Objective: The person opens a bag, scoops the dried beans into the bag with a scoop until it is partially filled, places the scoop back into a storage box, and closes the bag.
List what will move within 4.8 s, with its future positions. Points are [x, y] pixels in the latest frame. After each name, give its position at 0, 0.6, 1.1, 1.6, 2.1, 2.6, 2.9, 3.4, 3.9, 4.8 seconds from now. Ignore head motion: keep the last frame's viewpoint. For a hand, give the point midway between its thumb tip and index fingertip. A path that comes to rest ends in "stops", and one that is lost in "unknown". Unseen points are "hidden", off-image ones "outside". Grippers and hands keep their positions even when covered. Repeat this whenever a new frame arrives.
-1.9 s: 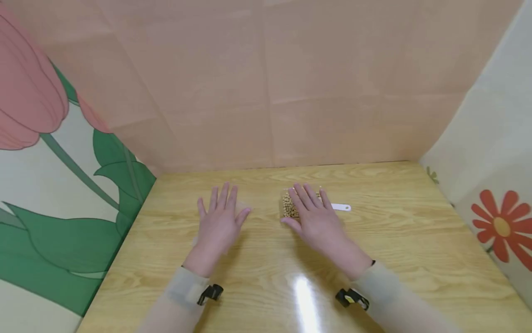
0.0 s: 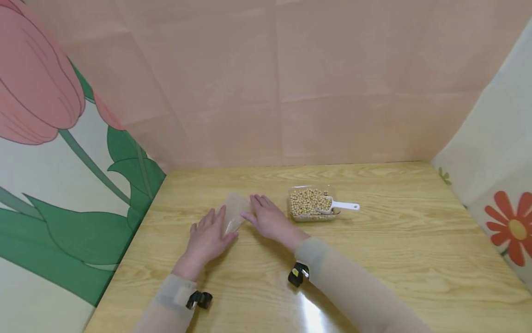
clear plastic zip bag: [234, 213] [234, 211] [235, 209] [242, 211] [243, 217] [245, 218] [246, 213] [252, 203] [262, 191] [266, 183]
right hand: [257, 204] [258, 205] [261, 201] [265, 200] [267, 207] [269, 211] [271, 209] [274, 201] [285, 196] [287, 200]

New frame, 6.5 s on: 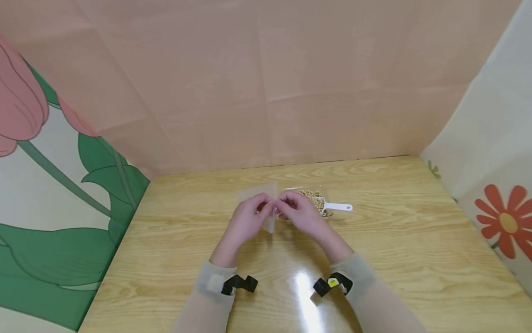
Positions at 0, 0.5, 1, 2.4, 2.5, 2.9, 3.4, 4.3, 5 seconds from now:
clear plastic zip bag: [263, 196] [267, 202] [269, 203] [265, 205] stops
left hand: [284, 205] [282, 205] [274, 203] [261, 205] [262, 204] [264, 204] [265, 203] stops
right hand: [284, 204] [286, 205] [290, 203] [300, 202] [300, 202] [293, 203] [305, 196] [342, 202] [343, 207]

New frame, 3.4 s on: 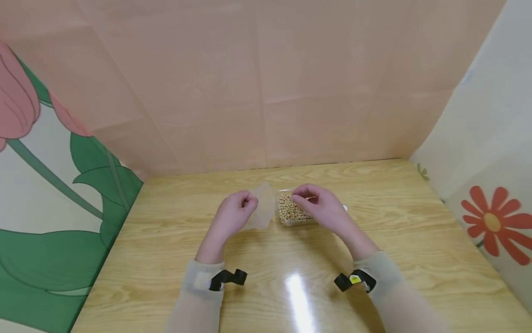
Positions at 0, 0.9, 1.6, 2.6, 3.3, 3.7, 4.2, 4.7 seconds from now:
white plastic scoop: [345, 208] [345, 208] [319, 209] [320, 208] [322, 206] [323, 201] [320, 204] [317, 206]
right hand: [303, 197] [338, 203] [339, 208] [337, 209] [341, 203] [346, 199] [342, 202] [338, 206]

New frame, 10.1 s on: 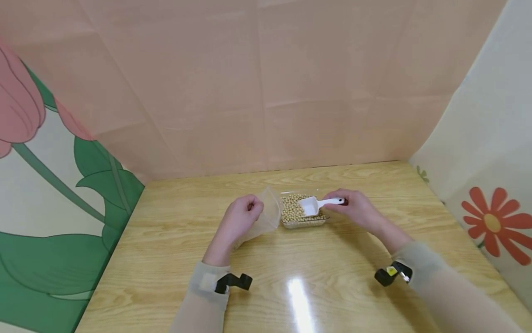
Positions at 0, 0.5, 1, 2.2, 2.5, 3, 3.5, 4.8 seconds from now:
white plastic scoop: [318, 203] [314, 206] [314, 206] [317, 198] [309, 197] [299, 198] [295, 199] [299, 195]
right hand: [334, 205] [330, 207] [330, 207] [339, 199] [330, 198] [321, 198] [315, 197] [319, 194]

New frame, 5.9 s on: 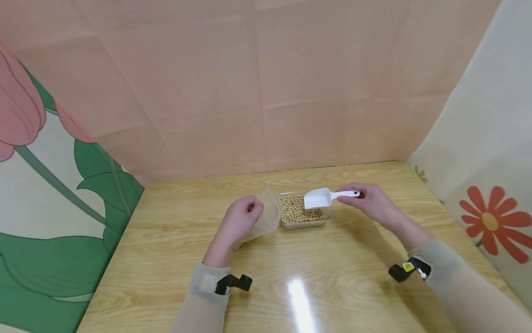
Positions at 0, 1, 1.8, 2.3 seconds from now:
white plastic scoop: [329, 196] [323, 197] [315, 203] [312, 205]
right hand: [349, 196] [339, 195] [331, 203] [329, 205]

